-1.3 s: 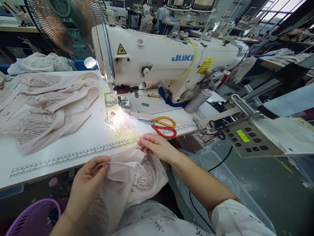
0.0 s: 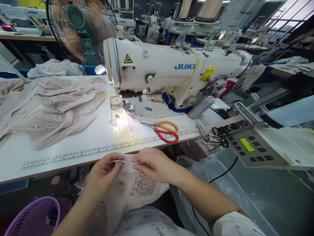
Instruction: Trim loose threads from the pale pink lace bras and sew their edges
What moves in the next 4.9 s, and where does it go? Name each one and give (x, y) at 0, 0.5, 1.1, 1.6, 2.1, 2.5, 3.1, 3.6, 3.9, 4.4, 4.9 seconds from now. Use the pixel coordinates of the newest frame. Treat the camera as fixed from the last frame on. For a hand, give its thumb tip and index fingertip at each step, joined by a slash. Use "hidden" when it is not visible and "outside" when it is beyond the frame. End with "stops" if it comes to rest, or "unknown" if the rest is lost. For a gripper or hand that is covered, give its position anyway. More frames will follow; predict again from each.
pale pink lace bra: (130, 186) (123, 181) (126, 175) (118, 179) (115, 179) (116, 178) (118, 176) stops
small metal razor blade: (148, 109) (148, 109) (148, 109) (137, 123) (106, 142) (109, 143) (107, 143) hidden hidden hidden (118, 152)
left hand: (124, 163)/(123, 160) (107, 159)/(108, 153) (99, 166)/(114, 153) (109, 158)/(110, 154) (104, 159)/(113, 149) (102, 159)/(112, 149) (98, 159)/(113, 149) (99, 160)/(113, 149) (96, 160)/(113, 150) (97, 160)/(113, 150) (101, 154)/(102, 149)
right hand: (135, 168)/(136, 168) (131, 144)/(133, 148) (151, 110)/(152, 110) (138, 123)/(138, 124) (112, 142)/(113, 144) (116, 143)/(118, 145) (115, 143)/(115, 145) (118, 142)/(118, 145) (123, 141)/(124, 145) (121, 142)/(122, 145) (123, 152)/(118, 152)

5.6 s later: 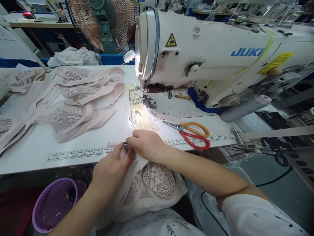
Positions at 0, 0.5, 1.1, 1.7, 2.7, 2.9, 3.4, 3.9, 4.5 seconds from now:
pale pink lace bra: (141, 184) (142, 183) (143, 181) (144, 176) (145, 179) (143, 183) stops
small metal razor blade: (125, 143) (126, 144) (133, 143) hidden (144, 137) (143, 138) hidden hidden hidden
left hand: (123, 157)/(129, 149) (120, 160)/(130, 149) (123, 157)/(131, 148) (122, 157)/(129, 148) (127, 157)/(131, 147) (128, 157)/(129, 148) (127, 153)/(136, 147) (129, 154)/(136, 150) (142, 158)/(142, 147)
right hand: (132, 144)/(133, 147) (136, 146)/(133, 146) (142, 144)/(140, 146) (154, 143)/(152, 146) (152, 143)/(148, 145) (148, 145)/(147, 147) (147, 145)/(147, 148) (144, 148)/(145, 152) (144, 142)/(145, 145)

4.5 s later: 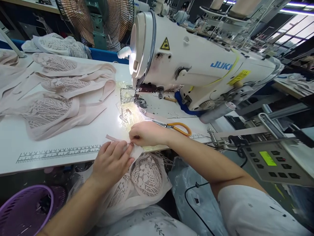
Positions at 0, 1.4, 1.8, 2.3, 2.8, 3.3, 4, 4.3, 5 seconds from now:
pale pink lace bra: (132, 180) (136, 177) (135, 177) (135, 178) (135, 181) (130, 186) (122, 202) (121, 208) (123, 221)
small metal razor blade: hidden hidden hidden hidden (190, 125) (186, 116) stops
left hand: (132, 156)/(132, 145) (130, 156)/(134, 144) (129, 155)/(133, 145) (120, 150)/(125, 147) (111, 150)/(119, 143) (107, 149)/(100, 145) (97, 166)/(103, 167) (100, 176)/(100, 182) (105, 189)/(107, 196)
right hand: (135, 140)/(135, 144) (126, 135)/(125, 137) (120, 131)/(119, 135) (146, 124)/(147, 129) (195, 123)/(187, 120) (114, 144)/(112, 139) (106, 166)/(107, 171) (109, 173)/(110, 180) (113, 183)/(119, 183)

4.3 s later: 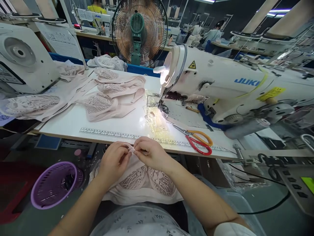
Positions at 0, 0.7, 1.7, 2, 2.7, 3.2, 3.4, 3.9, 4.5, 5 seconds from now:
pale pink lace bra: (141, 178) (144, 183) (147, 175) (152, 173) (161, 171) (159, 171) (168, 173) (169, 164) (171, 162) (174, 165)
left hand: (128, 153)/(128, 156) (134, 158)/(135, 163) (131, 157)/(130, 155) (125, 160)/(121, 157) (119, 165)/(105, 166) (118, 172)/(104, 171) (131, 150)/(123, 149) (149, 145)/(139, 143) (147, 153)/(137, 151) (147, 155)/(138, 152)
right hand: (136, 152)/(136, 156) (139, 157)/(143, 159) (144, 168)/(148, 164) (154, 164)/(157, 164) (151, 179)/(149, 170) (144, 186)/(139, 187) (164, 160)/(164, 165) (178, 144)/(177, 136) (182, 149)/(183, 153) (187, 147)/(190, 150)

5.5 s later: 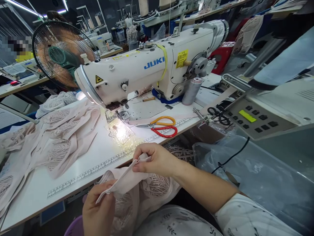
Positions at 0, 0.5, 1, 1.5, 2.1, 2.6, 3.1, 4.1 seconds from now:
pale pink lace bra: (135, 187) (134, 189) (135, 192) (136, 192) (136, 195) (134, 193) (134, 189) (133, 190)
right hand: (132, 173)/(135, 163) (142, 175)/(143, 161) (140, 173)/(145, 169) (138, 174)/(145, 173) (144, 173)/(142, 175) (148, 175)/(143, 176) (147, 172)/(142, 177) (148, 182)/(142, 186)

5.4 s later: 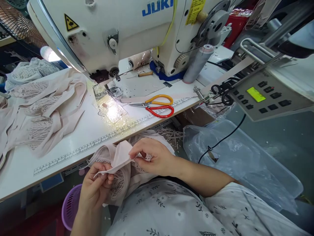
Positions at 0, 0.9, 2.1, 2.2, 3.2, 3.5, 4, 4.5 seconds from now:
pale pink lace bra: (125, 167) (121, 172) (100, 156) (99, 158) (38, 145) (75, 131) (69, 126) (68, 122)
red and orange handled scissors: (156, 106) (156, 106) (151, 101) (143, 92) (143, 87) stops
left hand: (107, 174)/(102, 171) (100, 160)/(96, 156) (73, 138)/(76, 137) (76, 136)/(79, 136) (37, 110)/(39, 114) (67, 97)/(69, 102) (107, 111)/(109, 106) (109, 107)/(109, 102)
right hand: (137, 157)/(131, 159) (129, 152)/(124, 148) (155, 104)/(154, 101) (148, 94)/(149, 91) (94, 105)/(98, 107) (108, 108)/(108, 109) (117, 109)/(119, 110) (124, 111)/(121, 114)

